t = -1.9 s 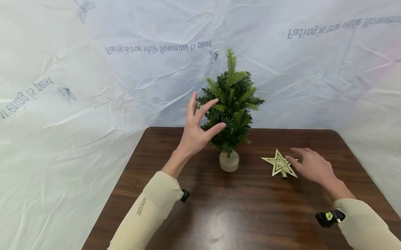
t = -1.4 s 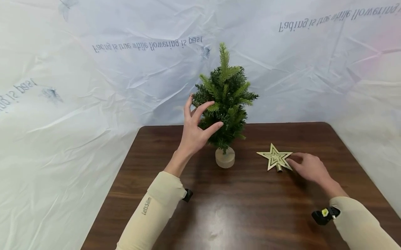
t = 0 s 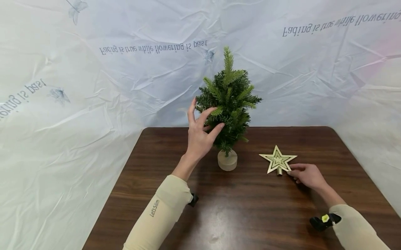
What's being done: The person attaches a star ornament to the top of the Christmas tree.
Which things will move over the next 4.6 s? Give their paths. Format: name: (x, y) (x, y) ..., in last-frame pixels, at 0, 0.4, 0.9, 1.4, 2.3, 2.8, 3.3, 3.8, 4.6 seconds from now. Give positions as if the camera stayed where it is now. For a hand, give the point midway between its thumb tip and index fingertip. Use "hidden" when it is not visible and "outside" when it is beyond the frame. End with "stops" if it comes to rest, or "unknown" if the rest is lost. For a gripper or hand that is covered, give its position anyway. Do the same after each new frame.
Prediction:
gold star tree topper: (278, 160) (279, 158) (279, 152) (278, 147) (279, 131) (281, 121) (285, 111) (288, 101) (287, 82)
right hand: (293, 171) (291, 169) (290, 163) (289, 157) (292, 143) (294, 134) (299, 125) (302, 113) (302, 96)

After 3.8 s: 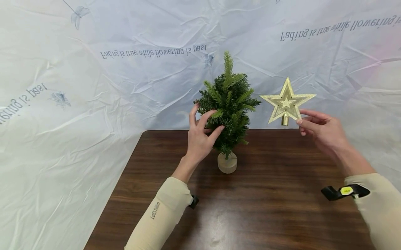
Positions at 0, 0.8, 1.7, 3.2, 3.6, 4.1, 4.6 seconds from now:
gold star tree topper: (286, 103) (285, 85) (271, 52) (236, 9) (229, 12) (223, 18) (227, 27)
right hand: (300, 115) (301, 99) (285, 69) (252, 32) (245, 32) (241, 35) (243, 42)

